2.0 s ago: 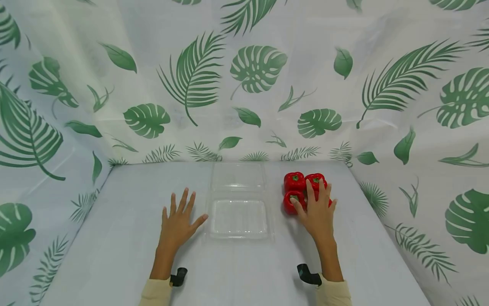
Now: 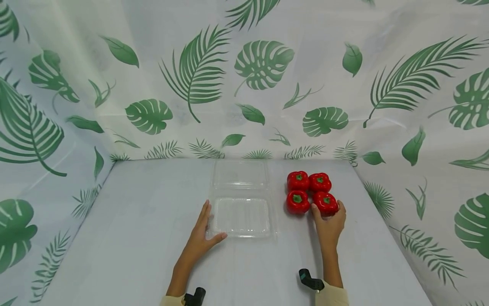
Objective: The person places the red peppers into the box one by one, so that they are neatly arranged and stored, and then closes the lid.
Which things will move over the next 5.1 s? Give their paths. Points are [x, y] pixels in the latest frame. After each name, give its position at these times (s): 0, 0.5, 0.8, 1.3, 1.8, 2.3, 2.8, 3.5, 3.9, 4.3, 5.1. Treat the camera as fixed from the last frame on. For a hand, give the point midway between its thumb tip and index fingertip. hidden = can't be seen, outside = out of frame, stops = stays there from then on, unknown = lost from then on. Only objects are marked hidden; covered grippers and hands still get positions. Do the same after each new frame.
red bell pepper: [325, 203] [331, 205] [332, 204] [333, 205] [330, 203] [304, 198] [272, 201] [248, 202] [241, 203] [236, 202] [227, 201]
right hand: [333, 202] [338, 205] [338, 205] [339, 204] [335, 199] [308, 195] [278, 199] [256, 201] [247, 201] [244, 201] [237, 200]

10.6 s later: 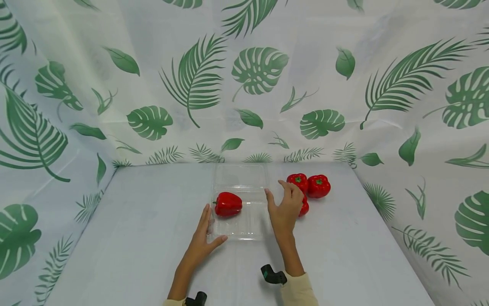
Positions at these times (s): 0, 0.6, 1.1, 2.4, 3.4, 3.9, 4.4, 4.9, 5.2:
red bell pepper: [303, 207] [303, 207] [297, 204] [298, 204] [301, 205] [294, 203] [285, 200] [280, 201] [278, 198]
right hand: [281, 185] [304, 197] [304, 202] [304, 204] [307, 204] [299, 199] [290, 196] [286, 195] [286, 193]

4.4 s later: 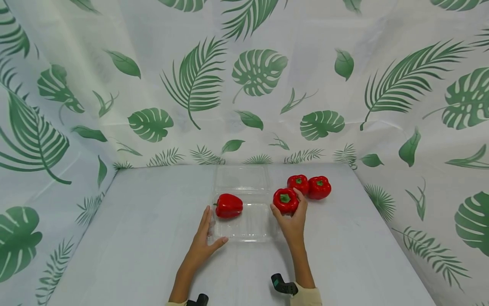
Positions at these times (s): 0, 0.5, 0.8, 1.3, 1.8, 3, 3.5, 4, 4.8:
red bell pepper: [286, 201] [281, 202] [279, 200] [272, 197] [264, 200] [258, 203] stops
right hand: [291, 197] [286, 196] [286, 194] [284, 194] [271, 199] [265, 203] stops

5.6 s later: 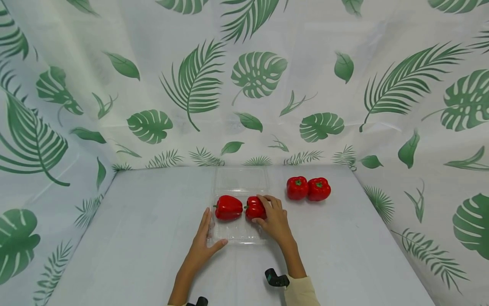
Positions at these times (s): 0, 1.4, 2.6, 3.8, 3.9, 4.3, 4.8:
red bell pepper: [319, 189] [319, 189] [319, 189] [319, 189] [319, 188] [323, 190] [331, 192]
right hand: [264, 208] [279, 199] [332, 193] [331, 189] [330, 188] [336, 190] [342, 192]

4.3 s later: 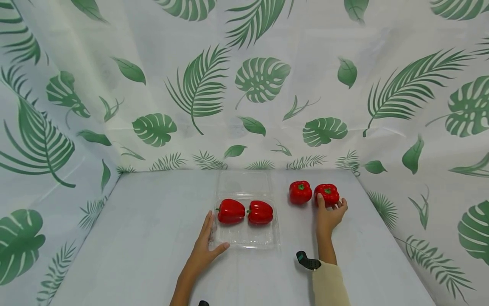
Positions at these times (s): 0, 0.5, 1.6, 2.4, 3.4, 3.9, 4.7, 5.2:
red bell pepper: [326, 195] [334, 197] [328, 203] [319, 206] [295, 202] [277, 206] [242, 223] [234, 227]
right hand: [339, 195] [345, 197] [337, 202] [333, 202] [306, 200] [289, 205] [250, 221] [240, 226]

